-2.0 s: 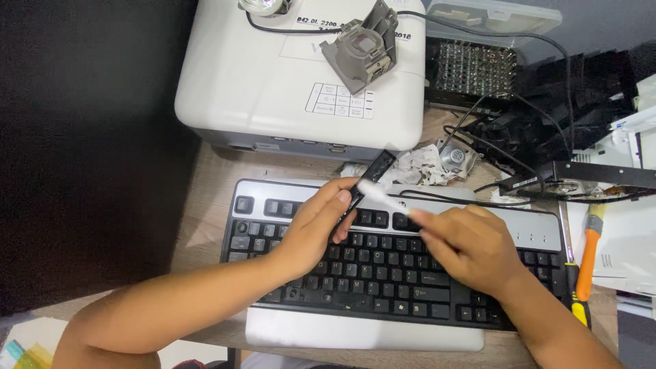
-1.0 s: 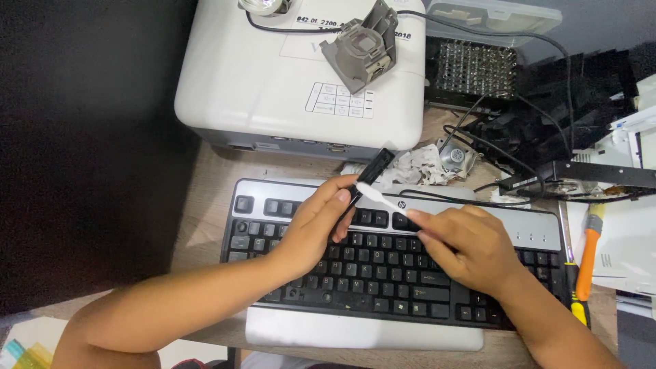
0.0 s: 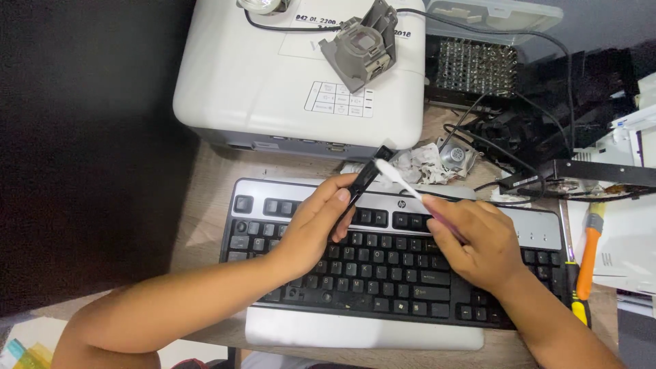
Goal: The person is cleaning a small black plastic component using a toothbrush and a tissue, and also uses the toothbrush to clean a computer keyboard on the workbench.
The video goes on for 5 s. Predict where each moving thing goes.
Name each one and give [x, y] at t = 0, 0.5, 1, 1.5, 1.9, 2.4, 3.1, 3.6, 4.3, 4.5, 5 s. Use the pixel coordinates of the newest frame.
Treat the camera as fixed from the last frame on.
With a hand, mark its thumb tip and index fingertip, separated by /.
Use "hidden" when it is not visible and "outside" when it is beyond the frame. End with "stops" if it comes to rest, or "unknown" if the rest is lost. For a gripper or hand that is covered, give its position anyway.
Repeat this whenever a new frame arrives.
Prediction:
pink and white toothbrush: [425, 203] [415, 211] [427, 202] [436, 196] [430, 196] [413, 214] [435, 197] [412, 217] [439, 197] [417, 212] [429, 201]
right hand: [432, 222]/[427, 200] [426, 228]/[413, 208] [433, 221]/[427, 198] [439, 213]/[436, 189] [435, 216]/[431, 191] [424, 229]/[413, 211] [441, 217]/[437, 194] [423, 228]/[412, 213] [444, 215]/[440, 192] [426, 229]/[418, 210] [438, 221]/[431, 197]

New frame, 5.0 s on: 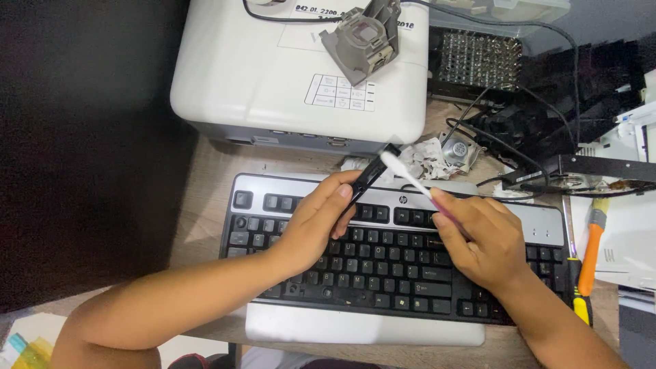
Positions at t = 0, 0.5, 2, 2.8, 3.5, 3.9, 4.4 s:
pink and white toothbrush: [430, 196] [438, 193] [414, 210] [440, 186] [416, 205] [425, 198] [428, 197]
right hand: [439, 215]/[433, 192] [445, 216]/[444, 193] [424, 225]/[413, 204] [444, 208]/[443, 184] [427, 221]/[419, 201] [434, 218]/[428, 194] [436, 217]/[431, 193]

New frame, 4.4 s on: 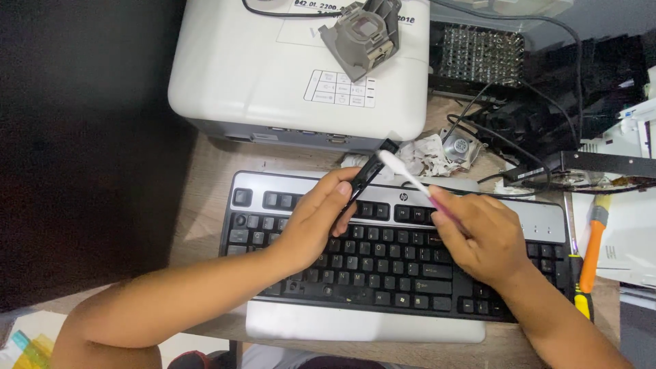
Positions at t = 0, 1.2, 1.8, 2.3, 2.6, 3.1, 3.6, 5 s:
long black plastic piece (space bar): [363, 178] [362, 178] [362, 180] [366, 170] [346, 153] [348, 163] [357, 163] [389, 198]
pink and white toothbrush: [428, 194] [421, 197] [428, 193] [410, 207] [441, 193] [437, 192] [445, 189] [445, 189]
crumpled white tissue: [423, 157] [423, 157] [423, 157] [423, 157] [423, 157] [423, 157] [401, 159] [374, 226]
left hand: [341, 187]/[365, 175] [342, 187]/[365, 175] [336, 188]/[362, 175] [350, 186]/[358, 162] [329, 175]/[341, 155] [339, 183]/[343, 159] [355, 196]/[351, 156] [371, 236]/[390, 187]
right hand: [437, 214]/[432, 190] [431, 218]/[423, 193] [436, 212]/[431, 186] [423, 218]/[412, 202] [440, 204]/[441, 184] [456, 180]/[450, 163] [408, 163]/[409, 154] [382, 235]/[373, 230]

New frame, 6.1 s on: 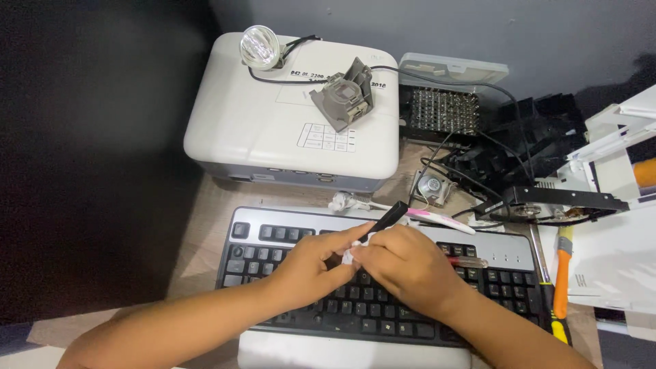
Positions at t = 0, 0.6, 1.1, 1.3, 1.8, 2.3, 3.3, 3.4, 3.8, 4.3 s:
long black plastic piece (space bar): [373, 231] [365, 240] [370, 233] [366, 247] [373, 238] [372, 226] [369, 219] [349, 217] [334, 211] [363, 230]
crumpled white tissue: [352, 254] [397, 217] [378, 224] [382, 237] [393, 228] [408, 215] [405, 225] [393, 237] [371, 252] [387, 229]
left hand: [353, 265]/[372, 225] [355, 259]/[370, 225] [357, 264]/[362, 228] [361, 267]/[364, 229] [366, 276]/[366, 226] [359, 248]/[369, 219] [338, 227]/[346, 206] [333, 218]/[331, 197] [342, 225]/[353, 237] [351, 254]/[361, 216]
right hand: [363, 258]/[357, 251] [403, 207]/[396, 198] [374, 235]/[367, 227] [376, 238]/[377, 222] [390, 229]/[399, 191] [413, 204]/[414, 194] [409, 216]/[404, 200] [390, 234]/[390, 220] [370, 247]/[368, 237] [386, 238]/[394, 231]

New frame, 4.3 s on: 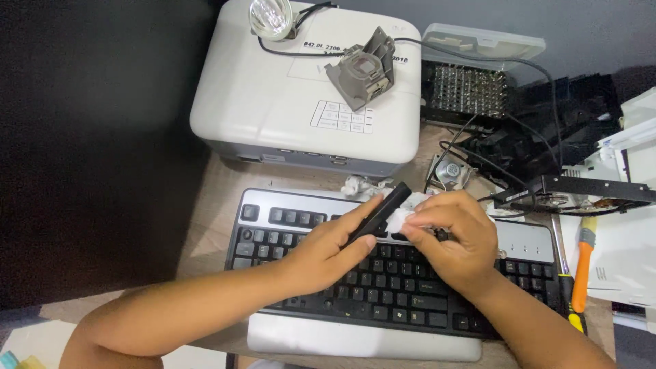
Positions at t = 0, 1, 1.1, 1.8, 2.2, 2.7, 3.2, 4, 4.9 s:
long black plastic piece (space bar): [377, 217] [375, 228] [369, 231] [372, 226] [373, 223] [371, 223] [373, 219] [388, 222] [378, 224]
crumpled white tissue: [403, 216] [396, 240] [387, 240] [378, 222] [405, 218] [400, 213] [407, 215] [381, 238] [405, 212]
left hand: [365, 241]/[376, 202] [372, 246]/[385, 215] [370, 245]/[382, 212] [366, 245]/[386, 231] [354, 233]/[376, 223] [347, 231]/[373, 219] [353, 229]/[375, 216] [365, 238]/[389, 227] [363, 235]/[385, 212]
right hand: [402, 226]/[410, 219] [407, 217]/[396, 204] [389, 239]/[387, 208] [375, 250]/[370, 243] [406, 212]/[398, 199] [407, 217]/[401, 196] [407, 210]/[409, 197] [378, 256]/[379, 250] [403, 216]/[410, 212]

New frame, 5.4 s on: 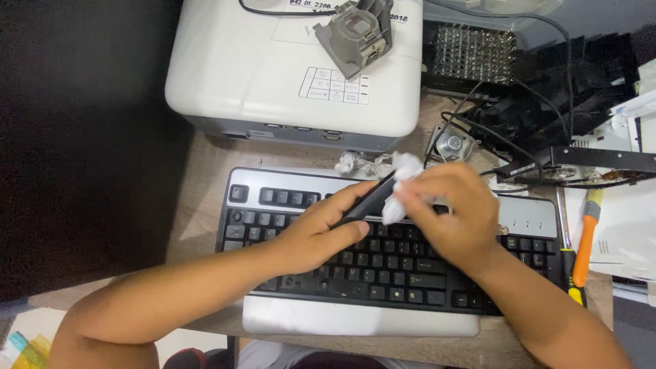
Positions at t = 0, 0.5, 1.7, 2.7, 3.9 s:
long black plastic piece (space bar): [371, 202] [372, 199] [371, 202] [355, 224] [371, 213]
crumpled white tissue: [400, 188] [395, 190] [407, 185] [379, 210] [393, 208]
left hand: [364, 224]/[383, 180] [361, 228]/[380, 184] [364, 229]/[383, 184] [366, 230]/[389, 187] [362, 229]/[388, 196]
right hand: [401, 192]/[407, 187] [394, 196]/[398, 191] [409, 182]/[407, 170] [370, 231]/[371, 226] [382, 209]/[379, 200]

